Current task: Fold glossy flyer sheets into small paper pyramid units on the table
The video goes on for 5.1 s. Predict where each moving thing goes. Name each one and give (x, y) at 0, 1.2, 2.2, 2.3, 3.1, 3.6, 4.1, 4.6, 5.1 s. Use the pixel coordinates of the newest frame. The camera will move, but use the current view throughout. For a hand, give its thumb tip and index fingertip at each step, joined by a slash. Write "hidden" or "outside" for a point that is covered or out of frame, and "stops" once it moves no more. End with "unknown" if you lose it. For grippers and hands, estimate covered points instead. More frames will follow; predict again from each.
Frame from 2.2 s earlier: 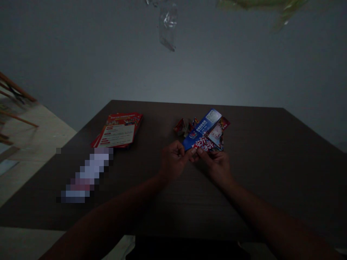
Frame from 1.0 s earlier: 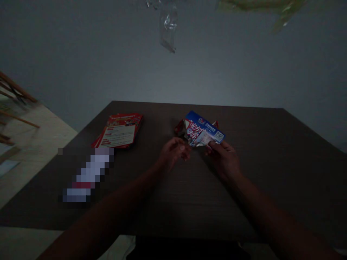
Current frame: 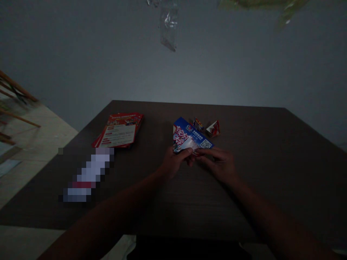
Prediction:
folded glossy flyer: (189, 137) (189, 137) (190, 135) (191, 135) (199, 138) (198, 150) stops
left hand: (193, 150)/(193, 152) (198, 153)/(196, 153) (195, 151)/(192, 155) (194, 150)/(191, 157) (189, 147)/(186, 148) (185, 148)/(188, 142) (180, 147)/(184, 148) (184, 151)/(187, 151) (184, 153)/(187, 152)
right hand: (199, 158)/(197, 152) (203, 151)/(208, 136) (200, 151)/(200, 143) (199, 152)/(198, 146) (211, 148)/(208, 138) (213, 145)/(211, 141) (212, 148)/(207, 148) stops

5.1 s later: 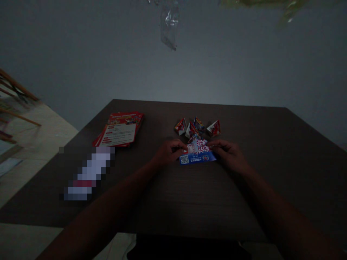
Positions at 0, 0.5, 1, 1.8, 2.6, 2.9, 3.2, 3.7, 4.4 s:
folded glossy flyer: (197, 151) (195, 150) (201, 143) (199, 149) (199, 146) (200, 144) (199, 142) (199, 141) (200, 139)
left hand: (185, 152)/(187, 151) (179, 145)/(183, 146) (178, 148)/(185, 142) (191, 164)/(196, 149) (190, 158)/(195, 152) (191, 156)/(195, 150) (190, 153)/(192, 151) (185, 145)/(183, 147) (184, 141)/(180, 145)
right hand: (212, 149)/(207, 147) (214, 149)/(208, 147) (215, 148)/(214, 141) (211, 159)/(209, 150) (212, 156)/(210, 150) (211, 155)/(209, 151) (213, 151)/(210, 151) (214, 146)/(219, 151) (214, 145)/(225, 148)

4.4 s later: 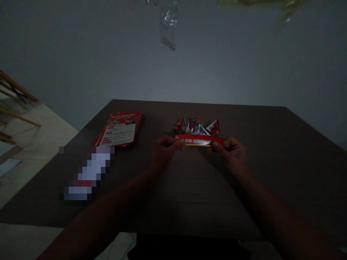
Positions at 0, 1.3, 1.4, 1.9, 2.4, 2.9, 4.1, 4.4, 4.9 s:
folded glossy flyer: (200, 139) (206, 139) (209, 139) (211, 140) (202, 136) (199, 138) (198, 138) (197, 144) (196, 157)
left hand: (184, 140)/(180, 145) (194, 148)/(191, 147) (196, 148)/(193, 147) (199, 149)/(196, 147) (191, 145)/(187, 145) (185, 143)/(182, 145) (180, 138)/(178, 144) (180, 141)/(179, 147) (183, 155)/(181, 154)
right hand: (214, 144)/(225, 147) (207, 147)/(210, 145) (203, 149)/(204, 149) (200, 150)/(199, 155) (210, 143)/(210, 148) (218, 140)/(215, 143) (218, 141)/(216, 142) (219, 144)/(217, 145) (211, 156)/(210, 156)

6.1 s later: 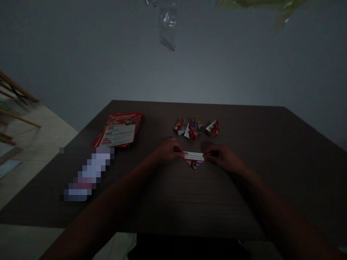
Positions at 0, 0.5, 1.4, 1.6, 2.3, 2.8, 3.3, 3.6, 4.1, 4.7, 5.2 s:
folded glossy flyer: (194, 158) (195, 156) (195, 155) (194, 155) (197, 149) (196, 150) stops
left hand: (184, 156)/(182, 154) (187, 155)/(185, 155) (184, 157)/(184, 156) (184, 158)/(184, 157) (189, 158)/(190, 146) (191, 165)/(188, 148) (192, 165)/(189, 148) (192, 168)/(192, 151) (193, 173)/(196, 154) (195, 173)/(189, 150) (197, 163)/(188, 151)
right hand: (206, 157)/(205, 156) (206, 154)/(207, 153) (208, 154)/(205, 156) (206, 158)/(204, 158) (211, 159)/(206, 148) (208, 162)/(205, 150) (207, 162)/(205, 150) (205, 163)/(202, 152) (203, 170)/(198, 156) (201, 168)/(204, 150) (201, 165)/(203, 150)

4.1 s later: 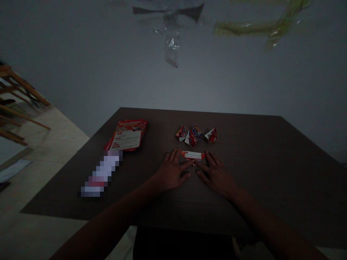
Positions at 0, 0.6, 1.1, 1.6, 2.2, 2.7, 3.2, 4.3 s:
folded glossy flyer: (193, 157) (194, 157) (193, 157) (193, 158) (195, 159) (190, 154) (190, 159) (187, 169)
left hand: (190, 175)/(194, 160) (192, 175)/(188, 156) (195, 167)/(188, 156) (194, 167)/(189, 158) (192, 162)/(191, 153) (194, 158)/(191, 144) (195, 158)/(195, 146) (192, 169)/(196, 150)
right hand: (200, 173)/(196, 161) (198, 171)/(201, 156) (198, 168)/(200, 156) (201, 164)/(198, 158) (202, 164)/(202, 157) (196, 163)/(196, 157) (195, 158)/(197, 156) (194, 163)/(193, 161)

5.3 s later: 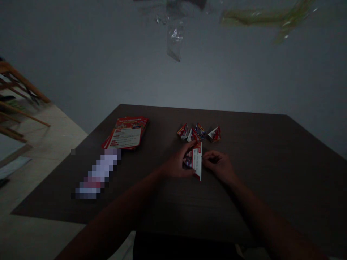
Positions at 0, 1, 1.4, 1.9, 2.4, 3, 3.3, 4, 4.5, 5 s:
left hand: (196, 174)/(196, 143) (192, 168)/(193, 155) (194, 172)/(194, 158) (197, 173)/(199, 156) (200, 178)/(200, 158) unknown
right hand: (202, 161)/(203, 159) (198, 170)/(197, 176) (194, 177)/(196, 177) (195, 177)/(197, 179) (200, 172)/(201, 179) unknown

